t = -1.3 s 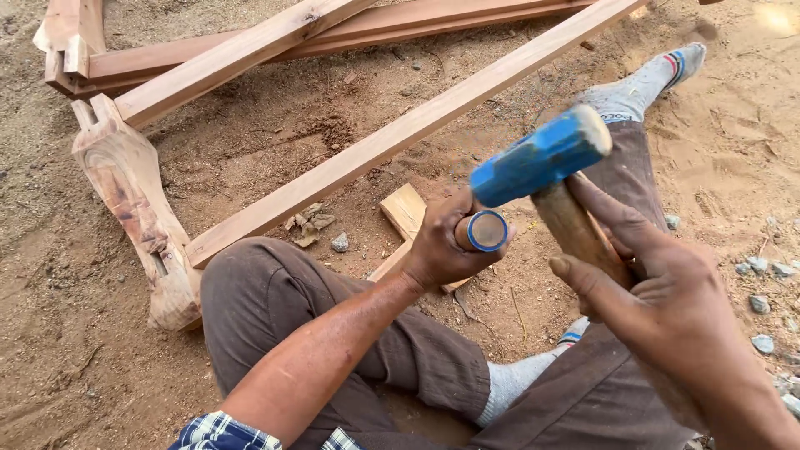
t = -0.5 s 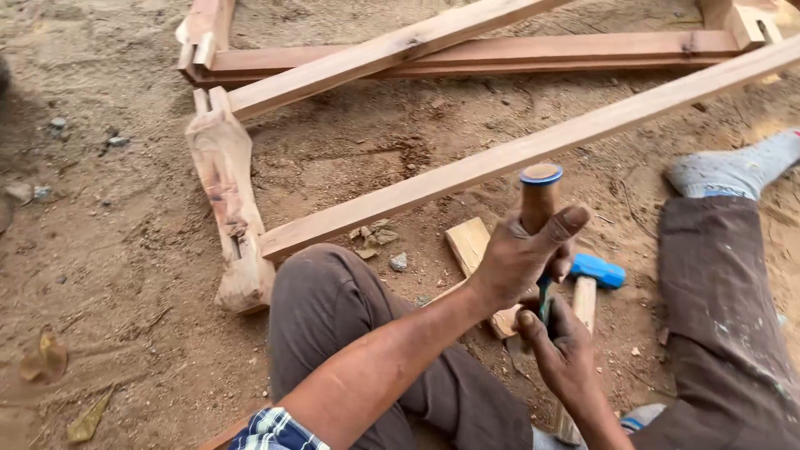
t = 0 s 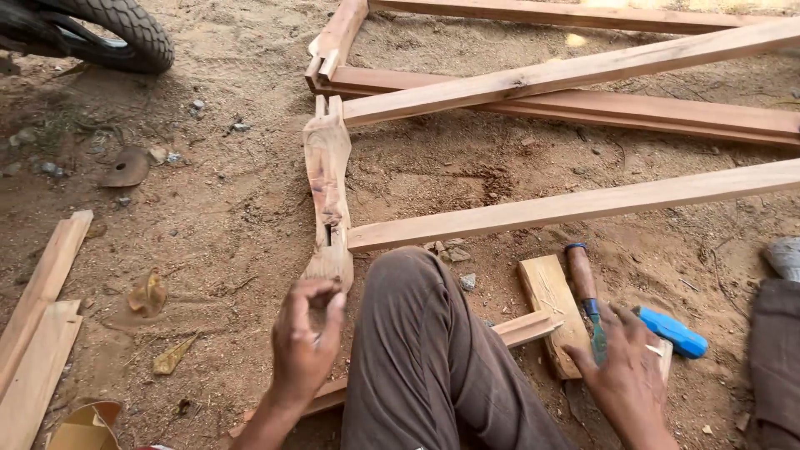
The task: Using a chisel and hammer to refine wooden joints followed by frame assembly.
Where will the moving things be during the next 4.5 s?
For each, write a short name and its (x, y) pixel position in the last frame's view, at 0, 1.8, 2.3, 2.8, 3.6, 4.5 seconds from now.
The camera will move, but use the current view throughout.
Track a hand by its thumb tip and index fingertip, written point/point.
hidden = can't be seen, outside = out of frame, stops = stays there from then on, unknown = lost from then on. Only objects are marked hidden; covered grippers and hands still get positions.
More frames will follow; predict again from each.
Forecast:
short wooden rail with tenon: (506, 335) (722, 305) outside (99, 33) (207, 1) outside
wooden frame with two carved legs: (588, 144) (570, 211) (543, 206) (543, 206) (543, 206) (506, 155)
left hand: (343, 299)/(335, 290) (398, 348)/(401, 333) (1, 74)/outside (125, 75)/(145, 52) (270, 84)/(243, 81) (263, 92)/(237, 85)
right hand: (569, 345)/(604, 307) (749, 254)/(727, 266) (334, 175)/(340, 154) (438, 217)/(434, 202) (444, 205)/(441, 195) (429, 193)/(431, 158)

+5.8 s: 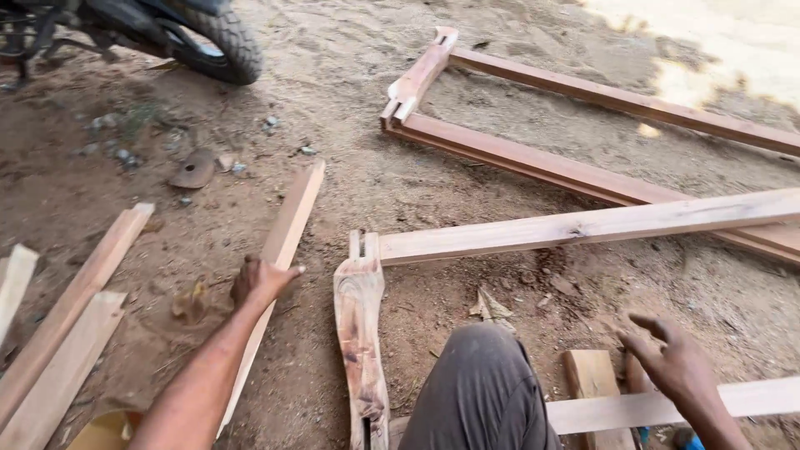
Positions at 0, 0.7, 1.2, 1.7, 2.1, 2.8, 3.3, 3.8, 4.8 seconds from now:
short wooden rail with tenon: (269, 275) (268, 386) (268, 386) (268, 386) (268, 386) (261, 287) outside (12, 296) (59, 243)
wooden frame with two carved legs: (612, 306) (647, 316) (726, 300) (662, 298) (605, 203) (581, 209) (537, 209) (561, 219) (565, 219)
left hand: (305, 269)/(253, 258) (464, 230)/(429, 245) (606, 234)/(526, 183) (649, 249)/(590, 190) (549, 254)/(540, 225) (295, 289)/(248, 272) outside outside outside/(25, 198)
right hand: (622, 339)/(637, 320) (611, 412)/(628, 428) (627, 382)/(617, 377) outside (611, 114)/(633, 116) (577, 139)/(606, 126) (420, 151)/(406, 101) (414, 110)/(409, 106) (403, 162)/(389, 141)

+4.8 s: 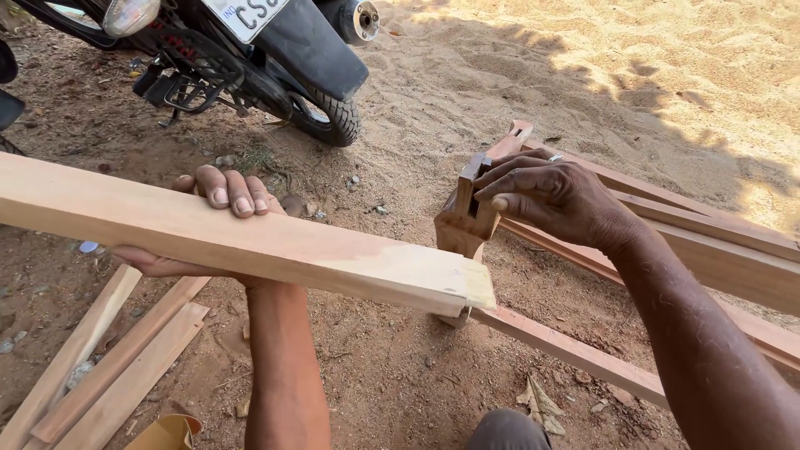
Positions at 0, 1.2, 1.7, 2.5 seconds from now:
short wooden rail with tenon: (212, 235) (205, 257) (255, 329) (227, 313)
wooden frame with two carved legs: (650, 294) (669, 315) (682, 330) (714, 347)
left hand: (111, 264)/(207, 196) (94, 286)/(95, 203) (247, 374)/(185, 315) (215, 384)/(156, 337)
right hand: (494, 217)/(482, 198) (500, 180)/(490, 159) (494, 173)/(483, 153) (502, 188)/(478, 162)

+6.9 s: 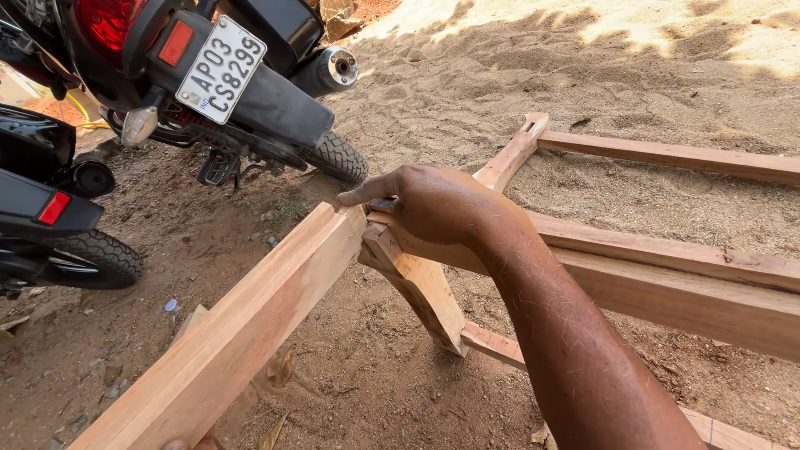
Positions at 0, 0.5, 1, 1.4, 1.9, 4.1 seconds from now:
short wooden rail with tenon: hidden hidden (245, 378) (216, 402) (227, 401) (390, 384)
wooden frame with two carved legs: (612, 331) (612, 334) (607, 323) (613, 312) (649, 315) outside
right hand: (369, 211)/(344, 204) (394, 214)/(358, 204) (407, 211)/(385, 194) (438, 206)/(427, 196) (581, 280)/(560, 202) outside

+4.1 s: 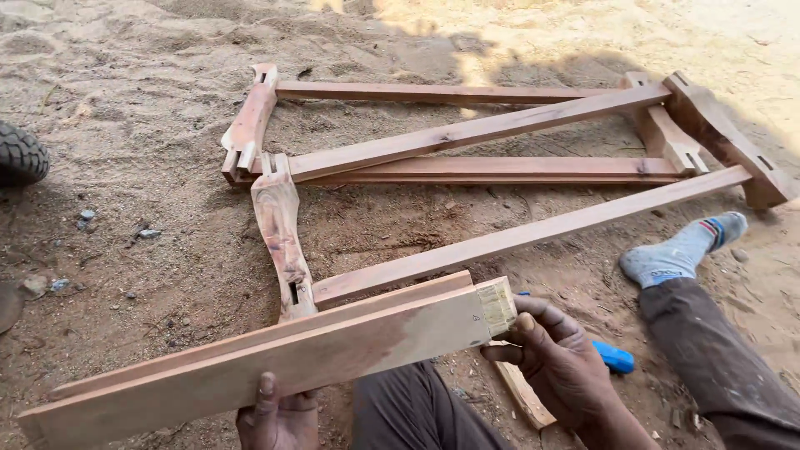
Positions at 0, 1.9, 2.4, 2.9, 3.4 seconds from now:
short wooden rail with tenon: (281, 363) (454, 388) (448, 385) (443, 383) (452, 381)
right hand: (527, 317)/(505, 305) (520, 356)/(513, 343) (531, 365)/(522, 346) (526, 367)/(518, 340) (528, 361)/(518, 341)

